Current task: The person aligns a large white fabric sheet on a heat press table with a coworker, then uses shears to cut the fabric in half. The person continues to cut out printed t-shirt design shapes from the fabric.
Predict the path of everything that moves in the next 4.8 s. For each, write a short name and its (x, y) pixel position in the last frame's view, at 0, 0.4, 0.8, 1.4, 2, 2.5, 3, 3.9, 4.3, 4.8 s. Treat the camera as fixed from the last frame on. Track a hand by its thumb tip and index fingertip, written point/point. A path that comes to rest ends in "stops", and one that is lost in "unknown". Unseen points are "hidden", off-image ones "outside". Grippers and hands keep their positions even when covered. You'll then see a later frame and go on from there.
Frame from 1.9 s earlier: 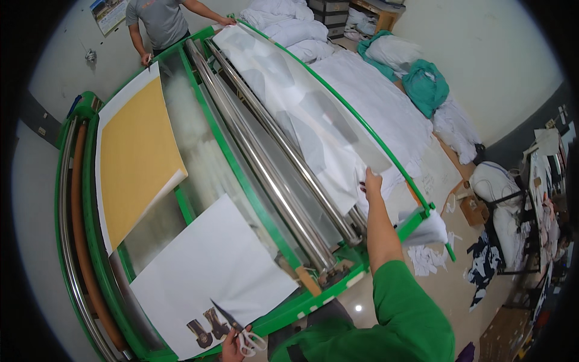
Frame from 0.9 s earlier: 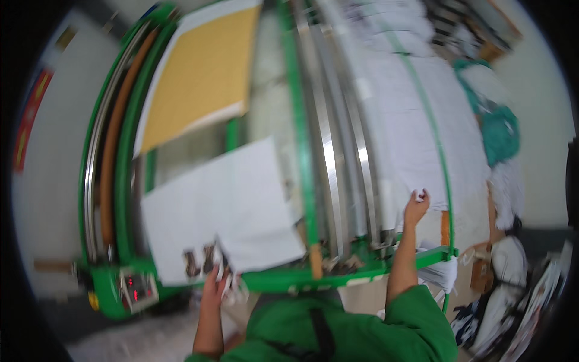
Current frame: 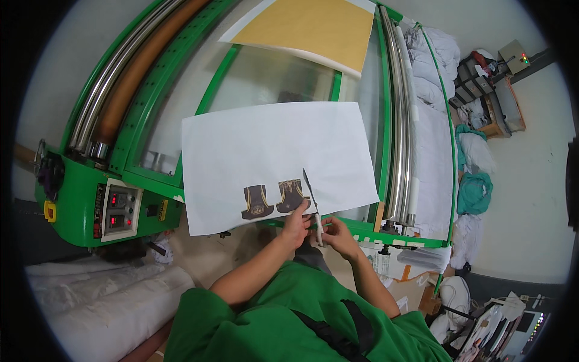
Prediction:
white-handled shears: (316, 210) (314, 214) (313, 212) (328, 225) (327, 207) (330, 201) (329, 200) (318, 192) (312, 186) (298, 177)
large white printed sheet: (279, 163) (284, 166) (287, 168) (286, 166) (295, 169) (296, 169) (293, 168) (293, 166) stops
left hand: (306, 201)/(312, 205) (301, 210)/(303, 210) (301, 214)/(304, 213) (296, 219)/(295, 214) (286, 216)/(282, 215) (292, 217)/(286, 214) (291, 219)/(286, 216) (298, 215)/(291, 214) (300, 213)/(292, 212) (300, 211)/(295, 211)
right hand: (318, 234)/(319, 223) (311, 231)/(314, 216) (307, 229)/(313, 215) (338, 236)/(330, 226) (343, 221)/(328, 208) (347, 214)/(331, 202) (345, 215)/(330, 201) (329, 207)/(319, 192) (323, 201)/(314, 187) (307, 192)/(300, 178)

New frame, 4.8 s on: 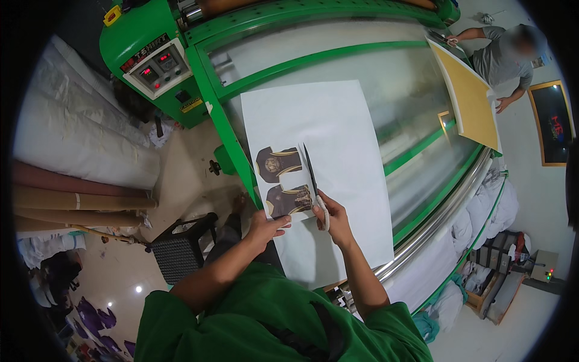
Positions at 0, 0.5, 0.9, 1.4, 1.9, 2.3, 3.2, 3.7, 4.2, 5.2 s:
white-handled shears: (316, 191) (315, 183) (316, 186) (333, 237) (272, 244) (258, 217) (258, 216) (256, 216) (266, 205) (274, 217)
large white printed sheet: (324, 176) (324, 175) (324, 176) (319, 163) (339, 161) (340, 165) (337, 167) stops
left hand: (290, 217)/(286, 212) (290, 219)/(287, 212) (282, 211)/(280, 205) (263, 123)/(263, 122) (273, 176)/(273, 180) (269, 180)/(266, 183) (267, 180)/(265, 183) (266, 182)/(266, 183) (263, 184)/(264, 182) (265, 176)/(263, 181)
right hand: (311, 209)/(316, 193) (309, 197)/(315, 182) (314, 205)/(317, 188) (313, 245)/(343, 239) (255, 250)/(278, 239) (239, 223)/(259, 214) (239, 222)/(260, 214) (236, 220)/(257, 214) (246, 206)/(266, 203) (238, 214)/(271, 214)

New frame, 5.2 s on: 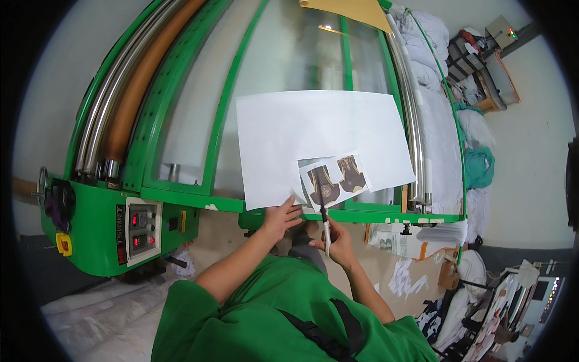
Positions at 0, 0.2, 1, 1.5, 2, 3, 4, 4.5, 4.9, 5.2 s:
white-handled shears: (324, 214) (336, 189) (391, 286) (312, 256) (316, 235) (363, 190) stops
large white printed sheet: (321, 143) (322, 139) (390, 267) (365, 250) stops
t-shirt design cutout: (336, 178) (336, 178) (365, 270) (325, 246) (286, 209) (241, 176) (246, 175) (260, 170) (254, 185) (253, 182)
stack of order forms: hidden hidden hidden (345, 162) (345, 162) (345, 162) (339, 183) (373, 253) (395, 186) (357, 150)
black binder clip: hidden hidden hidden hidden hidden (352, 157) (354, 177) (395, 238) (379, 182) (359, 130)
left hand: (294, 200)/(294, 204) (294, 212)/(285, 214) (313, 279)/(316, 277) (313, 223)/(314, 235) (269, 194)/(271, 191) (238, 159)/(235, 156) (241, 149)/(239, 154) (253, 154)/(248, 155) (239, 182)/(240, 176) (245, 185)/(244, 175)
right hand: (311, 239)/(324, 214) (318, 213)/(339, 194) (355, 286)/(380, 280) (309, 262)/(314, 249) (312, 240)/(306, 224) (333, 263)/(327, 260) (341, 200)/(341, 195) (383, 253)/(387, 251) (374, 161)/(378, 161) (355, 165)/(364, 155)

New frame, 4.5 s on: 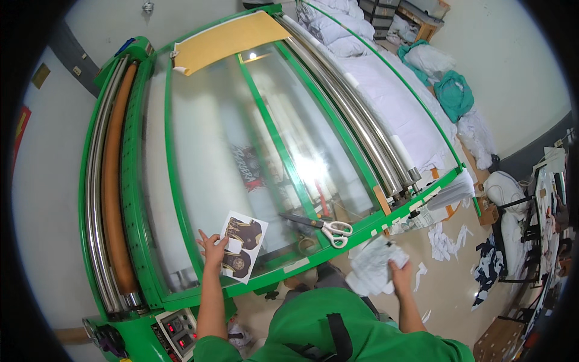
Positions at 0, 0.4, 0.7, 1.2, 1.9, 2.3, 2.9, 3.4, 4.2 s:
t-shirt design cutout: (241, 246) (241, 263) (239, 260) (251, 224) stops
stack of order forms: (376, 266) (362, 196) (310, 183) (315, 195) (315, 195) (315, 195) (315, 195) (317, 194) (320, 187)
black binder clip: (389, 243) (342, 204) (296, 167) (305, 166) (312, 149) (317, 145) stops
single handwritten order form: hidden hidden (317, 182) (316, 195) (318, 199) (318, 198) (329, 209) (335, 220) (334, 222)
left hand: (226, 238)/(224, 240) (226, 269)/(225, 263) (233, 268)/(230, 258) (291, 244)/(287, 248) (303, 207)/(286, 202) (298, 204)/(289, 206) (292, 187)/(282, 189) (296, 180)/(290, 168) (307, 177)/(299, 176)
right hand: (388, 260)/(392, 254) (327, 188)/(332, 182) (315, 199)/(319, 183) (312, 171)/(313, 162) (310, 151)/(313, 150) (315, 175)/(312, 165) (338, 188)/(337, 187) (338, 202)/(337, 199) (340, 207)/(336, 203)

